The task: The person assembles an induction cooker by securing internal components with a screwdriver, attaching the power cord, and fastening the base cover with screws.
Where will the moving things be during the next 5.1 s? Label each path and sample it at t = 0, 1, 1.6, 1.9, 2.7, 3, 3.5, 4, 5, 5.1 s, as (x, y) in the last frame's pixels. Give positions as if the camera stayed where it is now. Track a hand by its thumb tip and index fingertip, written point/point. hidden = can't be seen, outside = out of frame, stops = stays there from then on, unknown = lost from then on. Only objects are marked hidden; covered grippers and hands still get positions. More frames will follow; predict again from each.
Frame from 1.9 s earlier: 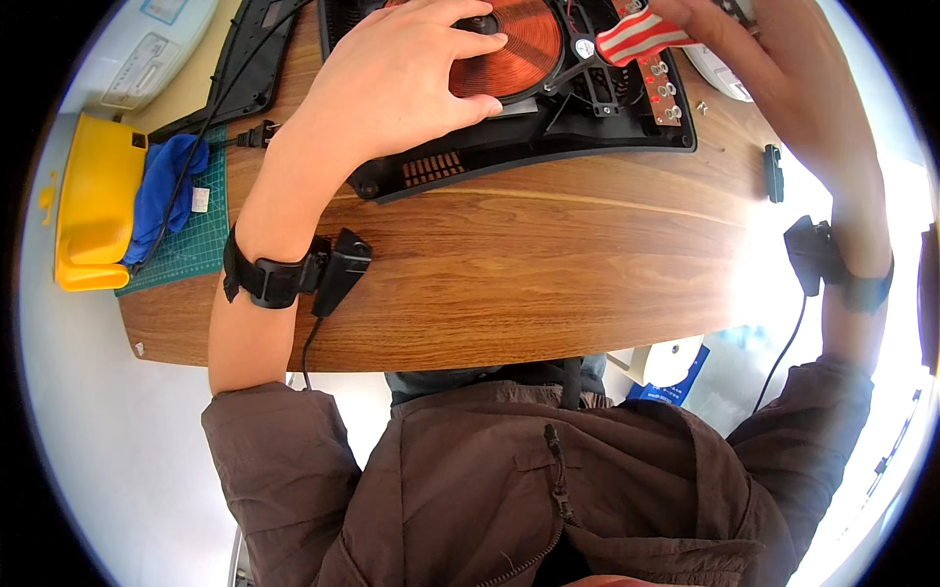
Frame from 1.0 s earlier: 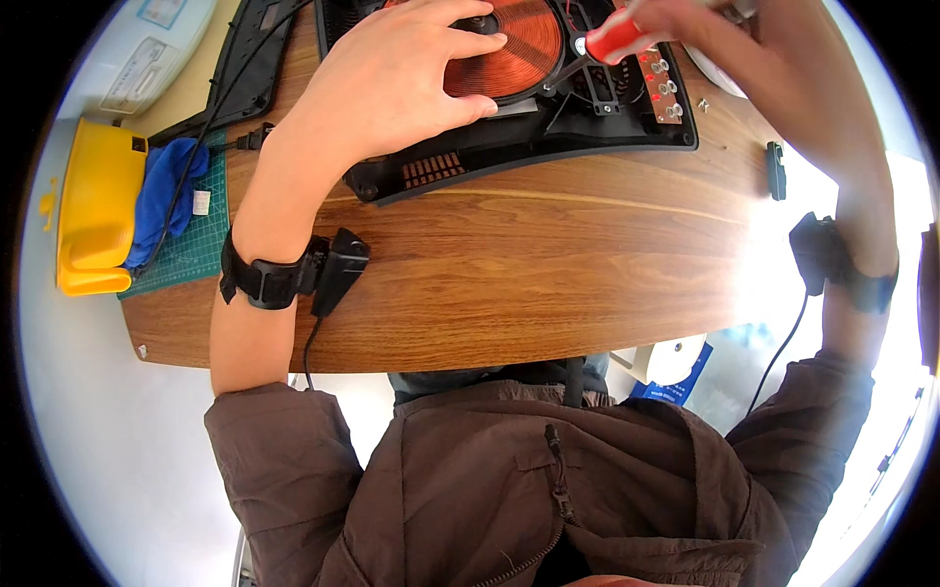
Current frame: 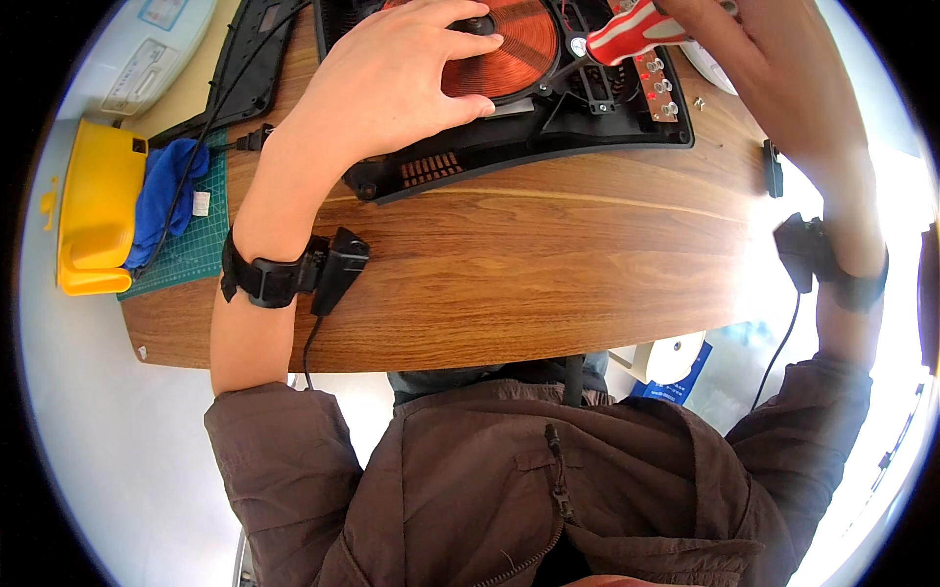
right hand: outside outside outside outside (639, 20)/outside outside outside (625, 17)/outside outside outside

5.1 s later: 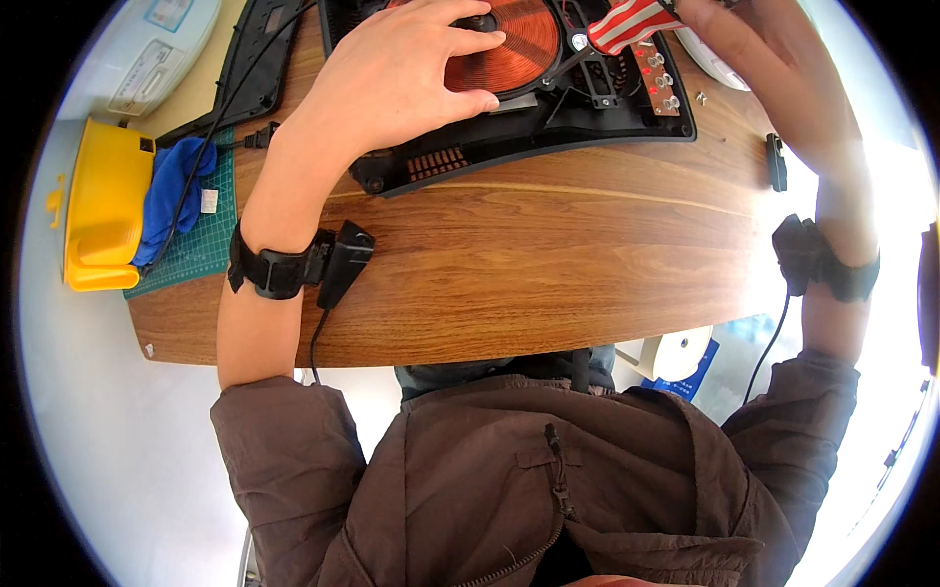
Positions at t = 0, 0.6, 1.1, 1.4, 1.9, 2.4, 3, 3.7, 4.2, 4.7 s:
red and white flag-pattern screwdriver: (633, 21) (635, 21) (628, 16) (628, 8) outside outside outside outside outside outside
right hand: outside outside outside outside outside (680, 7)/outside outside (575, 10)/outside unknown

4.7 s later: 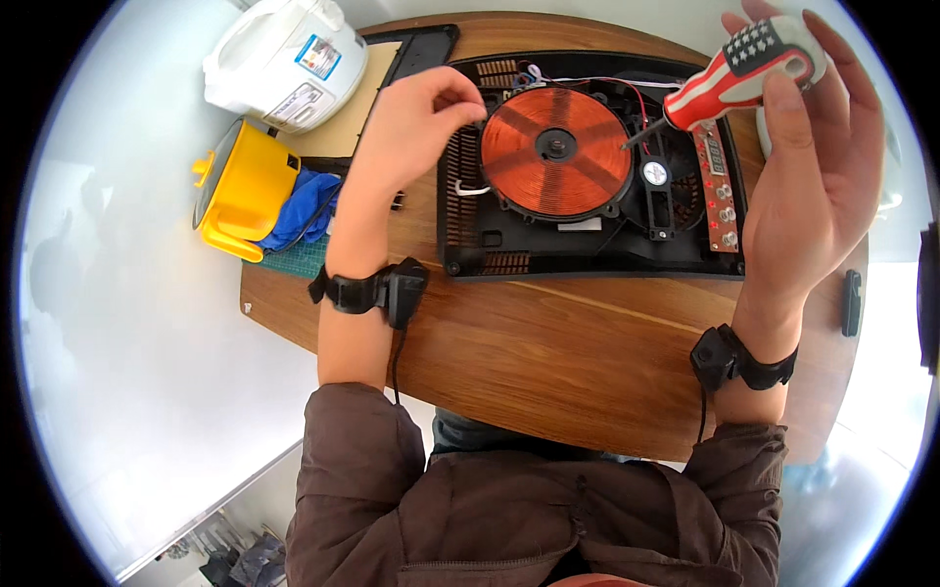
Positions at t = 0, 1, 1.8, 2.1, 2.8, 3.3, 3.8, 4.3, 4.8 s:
red and white flag-pattern screwdriver: (715, 91) (654, 104) (588, 102) (602, 101) (599, 101) (602, 98) (597, 100) stops
left hand: (476, 106)/(473, 102) (487, 108)/(481, 105) (486, 109)/(479, 105) (488, 109)/(480, 106) (489, 107)/(481, 104) (488, 107)/(484, 104) (489, 101)/(490, 97) (486, 110)/(489, 106) (484, 116)/(492, 106)
right hand: (779, 69)/(818, 16) (713, 78)/(723, 13) (645, 98)/(678, 33) (645, 90)/(670, 30) (642, 92)/(667, 34) (644, 89)/(670, 32) (639, 91)/(665, 32) (636, 92)/(662, 31) (631, 94)/(658, 31)

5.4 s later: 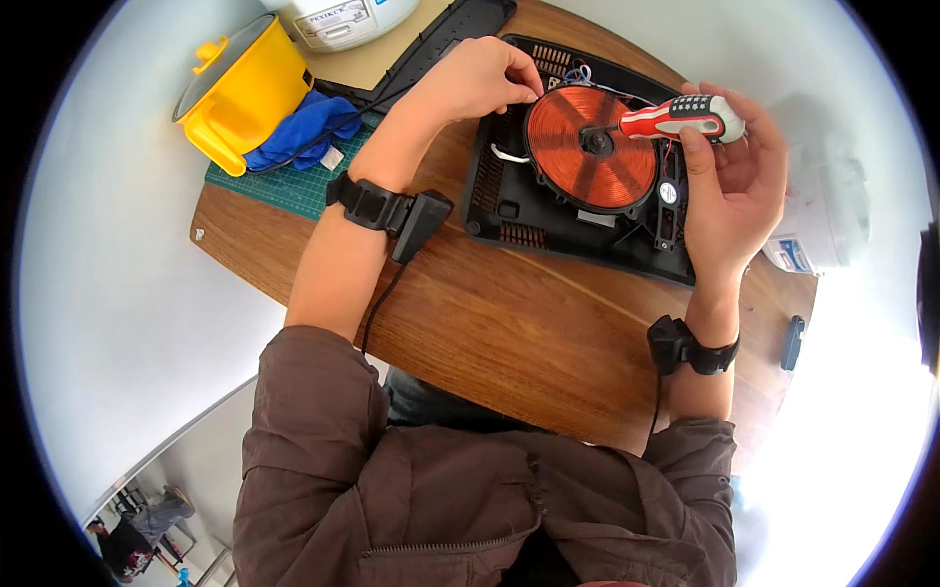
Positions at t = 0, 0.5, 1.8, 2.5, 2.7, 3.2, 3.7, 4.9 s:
red and white flag-pattern screwdriver: (658, 122) (658, 120) (597, 47) (596, 55) (602, 57) (564, 42) (562, 52) (570, 53)
right hand: (688, 126)/(724, 93) (685, 126)/(724, 93) (620, 23)/outside (620, 34)/outside (621, 39)/outside (570, 9)/outside (565, 6)/outside (590, 14)/outside

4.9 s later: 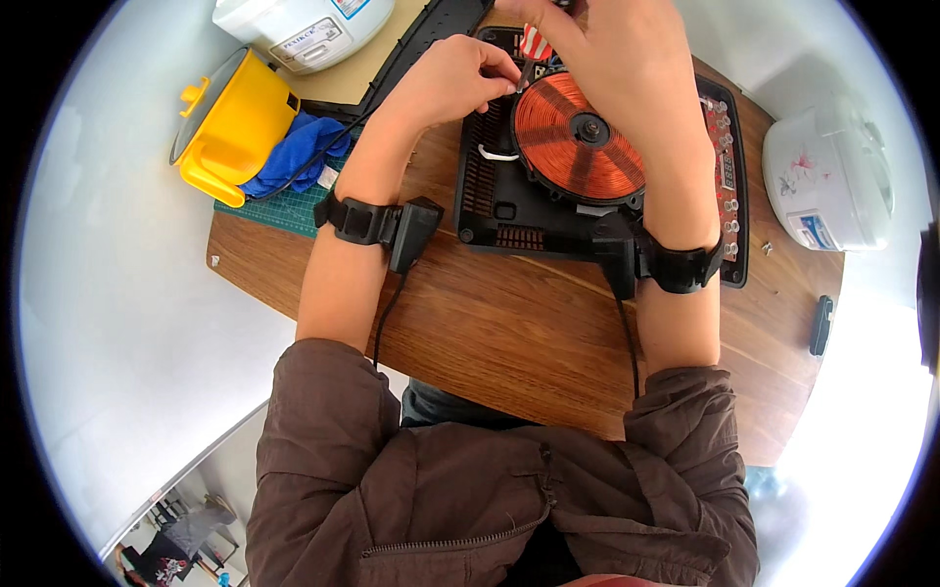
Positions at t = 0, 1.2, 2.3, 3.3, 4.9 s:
left hand: (506, 87)/(512, 83) (510, 91)/(512, 82) (511, 91)/(518, 77) (512, 90)/(518, 76) (598, 209)/(619, 134)

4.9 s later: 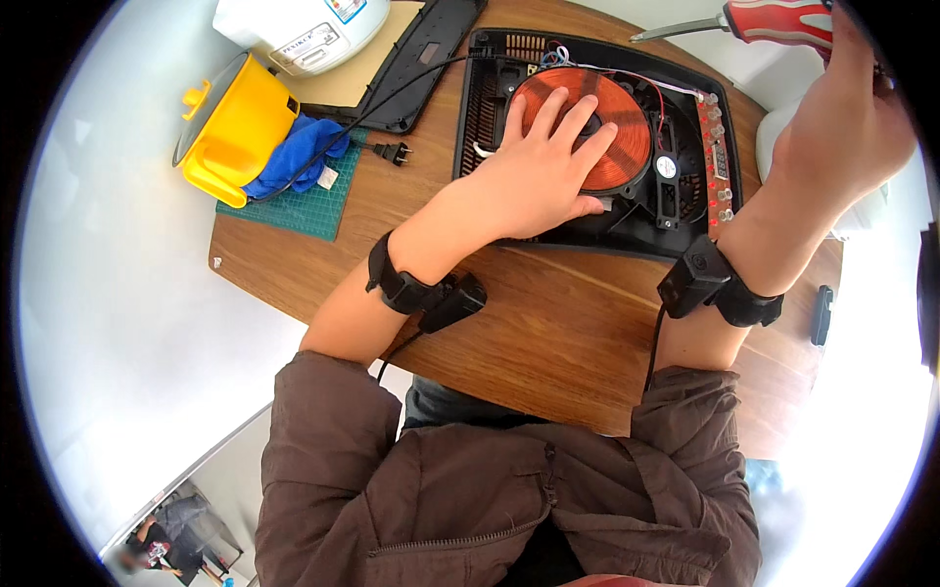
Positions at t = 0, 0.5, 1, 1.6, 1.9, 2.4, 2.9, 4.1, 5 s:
red and white flag-pattern screwdriver: hidden (855, 221) (745, 338) (718, 333) (708, 328) (707, 331) (718, 333) (721, 323) (712, 327)
left hand: (592, 200)/(610, 126) (582, 205)/(607, 123) (570, 197)/(600, 116) (562, 188)/(610, 135) (588, 260)/(638, 204) (572, 248)/(588, 238) (564, 254)/(567, 243) outside outside

